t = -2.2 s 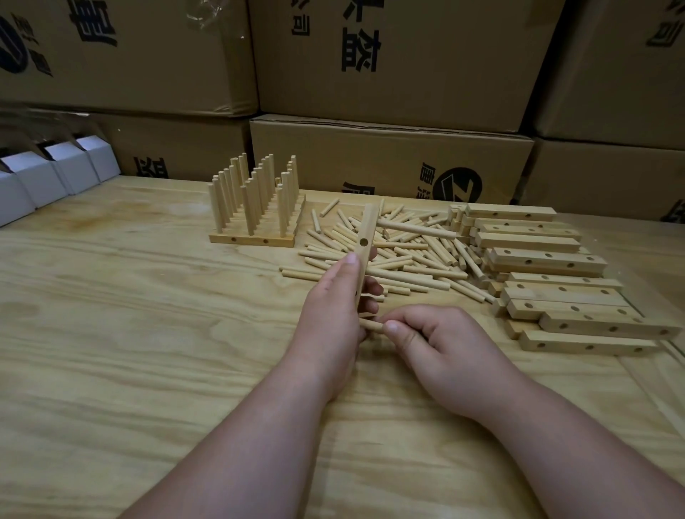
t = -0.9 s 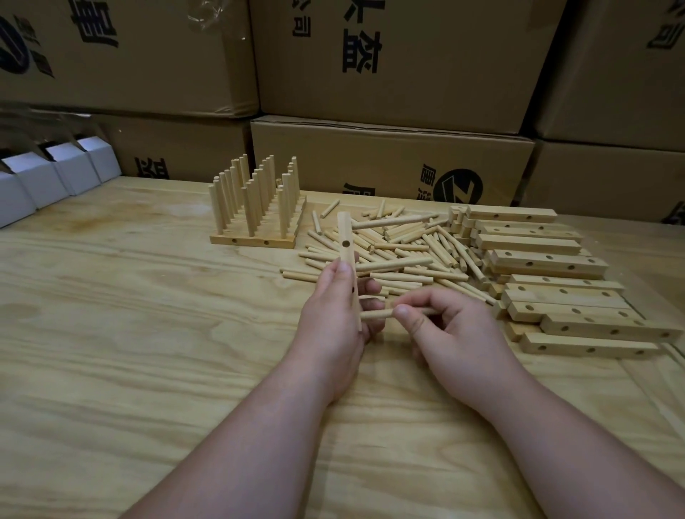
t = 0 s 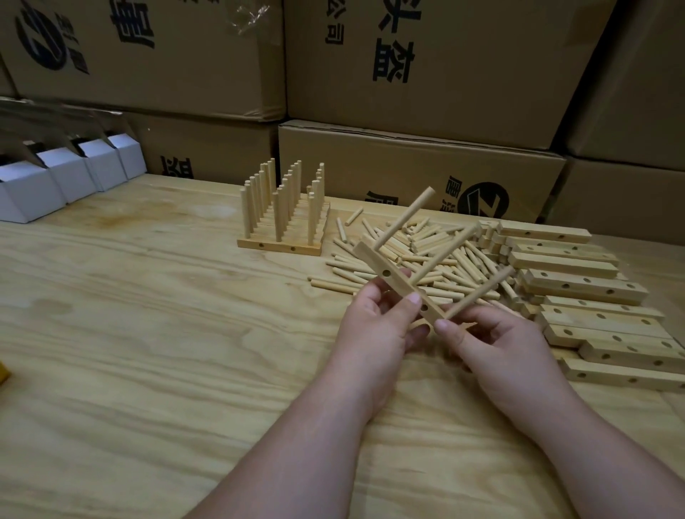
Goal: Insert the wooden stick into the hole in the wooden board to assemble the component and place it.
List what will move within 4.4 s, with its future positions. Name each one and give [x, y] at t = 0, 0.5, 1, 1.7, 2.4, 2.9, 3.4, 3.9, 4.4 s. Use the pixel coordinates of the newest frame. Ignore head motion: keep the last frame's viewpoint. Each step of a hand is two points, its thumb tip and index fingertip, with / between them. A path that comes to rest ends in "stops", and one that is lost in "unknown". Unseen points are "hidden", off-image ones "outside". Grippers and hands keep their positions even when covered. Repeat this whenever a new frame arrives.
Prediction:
wooden board with holes: [401, 284] [366, 222] hidden hidden hidden [278, 254] stops
wooden stick: [479, 292] [444, 224] hidden hidden hidden [313, 230] stops
left hand: [417, 299]/[415, 274] [385, 268]/[416, 274] unknown
right hand: [436, 323]/[436, 316] [403, 255]/[402, 251] unknown

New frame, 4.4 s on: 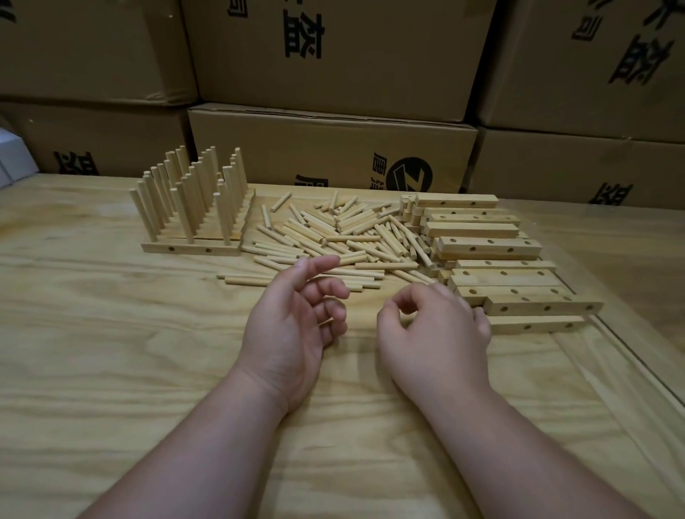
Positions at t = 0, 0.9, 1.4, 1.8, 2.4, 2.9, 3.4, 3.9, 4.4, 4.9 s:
wooden board with holes: [541, 305] [386, 334] [337, 268] [347, 280] [296, 263] [306, 288] [328, 308] [322, 310] [330, 322] [334, 334]
wooden stick: hidden hidden hidden [362, 315] [356, 316] [362, 296] [374, 264] [367, 268] [381, 280] [385, 286]
wooden stick: hidden hidden hidden [365, 307] [352, 307] [377, 293] [384, 265] [384, 266] [392, 256] [399, 255]
left hand: [312, 263]/[344, 264] [384, 348]/[405, 305] [330, 274]/[326, 273] [341, 281]/[340, 289] [276, 250]/[307, 246] [289, 252]/[318, 260] [318, 256]/[332, 257] [316, 253]/[327, 239] [341, 267]/[350, 252] [339, 282]/[362, 263]
right hand: [391, 302]/[389, 310] [413, 283]/[405, 274] [409, 277]/[414, 261] [383, 305]/[382, 285] [356, 318]/[363, 302] [382, 302]/[379, 308] [394, 276]/[388, 263] [388, 275]/[382, 278] [397, 268]/[389, 281] [405, 265]/[395, 281]

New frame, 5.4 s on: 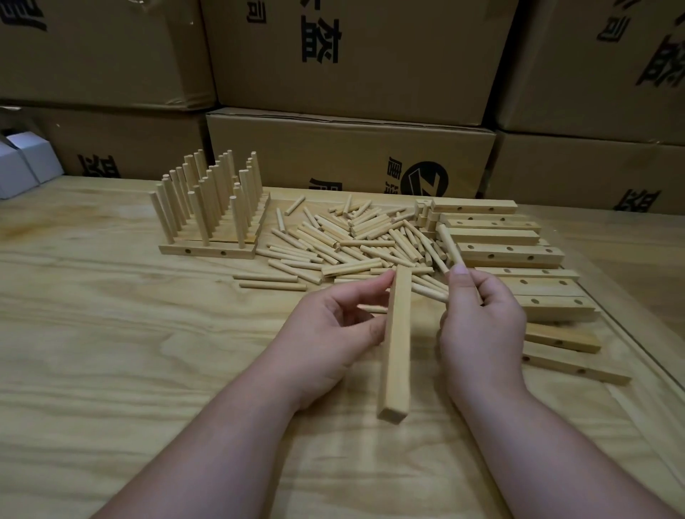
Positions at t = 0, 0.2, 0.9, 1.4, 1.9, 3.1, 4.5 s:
wooden board with holes: [398, 342] [411, 274] [344, 289] [327, 278] [342, 280] [351, 286] [343, 280]
wooden stick: [430, 292] [425, 297] [384, 324] [362, 325] [370, 344] [375, 351] [369, 354]
wooden stick: [454, 253] [437, 251] [387, 280] [417, 259] [392, 294] [388, 295] [377, 298]
left hand: [404, 323]/[403, 279] [400, 308]/[381, 303] [339, 267]/[346, 244] [316, 267]/[326, 245] [329, 270]/[343, 247] [351, 277]/[369, 258] [340, 267]/[349, 251]
right hand: [459, 264]/[444, 277] [447, 266]/[435, 279] [393, 290]/[380, 285] [424, 274]/[422, 254] [389, 297]/[389, 293] [375, 299]/[368, 285] [391, 286]/[398, 331]

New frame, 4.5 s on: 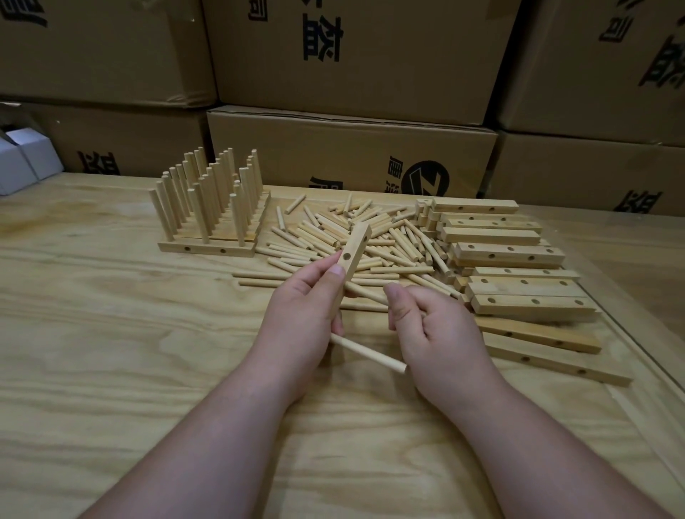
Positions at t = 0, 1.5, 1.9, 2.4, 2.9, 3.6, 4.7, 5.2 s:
wooden board with holes: [342, 278] [348, 284] [311, 274] [314, 270] [321, 275] [328, 303] [341, 330] [339, 332]
wooden stick: [368, 353] [375, 356] [343, 306] [351, 316] [314, 316] [362, 342] [382, 401] [379, 406]
wooden stick: [377, 296] [385, 298] [337, 252] [350, 256] [309, 255] [353, 276] [387, 328] [392, 338]
wooden stick: hidden hidden [369, 308] [388, 323] [402, 302] [386, 282] [400, 278] [404, 280]
left hand: [340, 266]/[349, 249] [343, 269]/[353, 253] [301, 257]/[317, 248] [305, 252]/[312, 238] [313, 259]/[322, 242] [322, 252]/[328, 221] [345, 268]/[365, 253] [350, 269]/[374, 300]
right hand: [391, 284]/[397, 330] [414, 278]/[390, 306] [387, 305]/[390, 332] [372, 329]/[374, 327] [408, 304]/[408, 311] [394, 292]/[384, 272] [409, 278]/[402, 271] [416, 272]/[409, 297]

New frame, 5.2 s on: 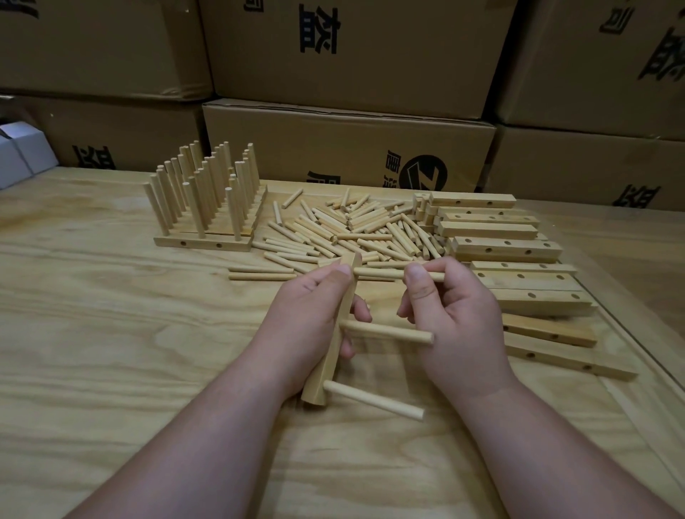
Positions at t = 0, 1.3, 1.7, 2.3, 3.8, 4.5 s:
left hand: [345, 263]/[370, 294] [348, 268]/[374, 280] [341, 266]/[371, 264] [342, 264]/[372, 263] [345, 266]/[371, 278] [336, 263]/[363, 275]
right hand: [411, 266]/[405, 290] [436, 268]/[399, 304] [430, 263]/[381, 331] [427, 263]/[375, 346] [434, 272]/[392, 271] [425, 259]/[382, 259]

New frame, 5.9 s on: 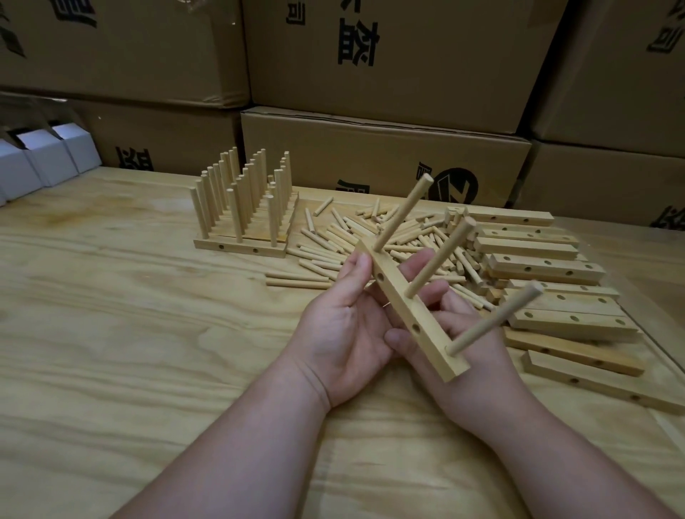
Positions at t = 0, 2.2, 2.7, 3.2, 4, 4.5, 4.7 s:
wooden board with holes: [410, 307] [234, 252] stops
wooden stick: [495, 319] [270, 225] stops
wooden stick: [441, 257] [232, 222] stops
wooden stick: [404, 212] [195, 218] stops
wooden board with holes: [603, 382] [603, 382] [603, 382] [603, 382] [585, 374] [527, 364] [505, 361]
right hand: [391, 345]/[385, 333] [280, 253]/[288, 249] [284, 254]/[305, 248] [389, 247]/[387, 253] [522, 368]/[520, 330] [487, 356]/[470, 331] [497, 369]/[480, 333]

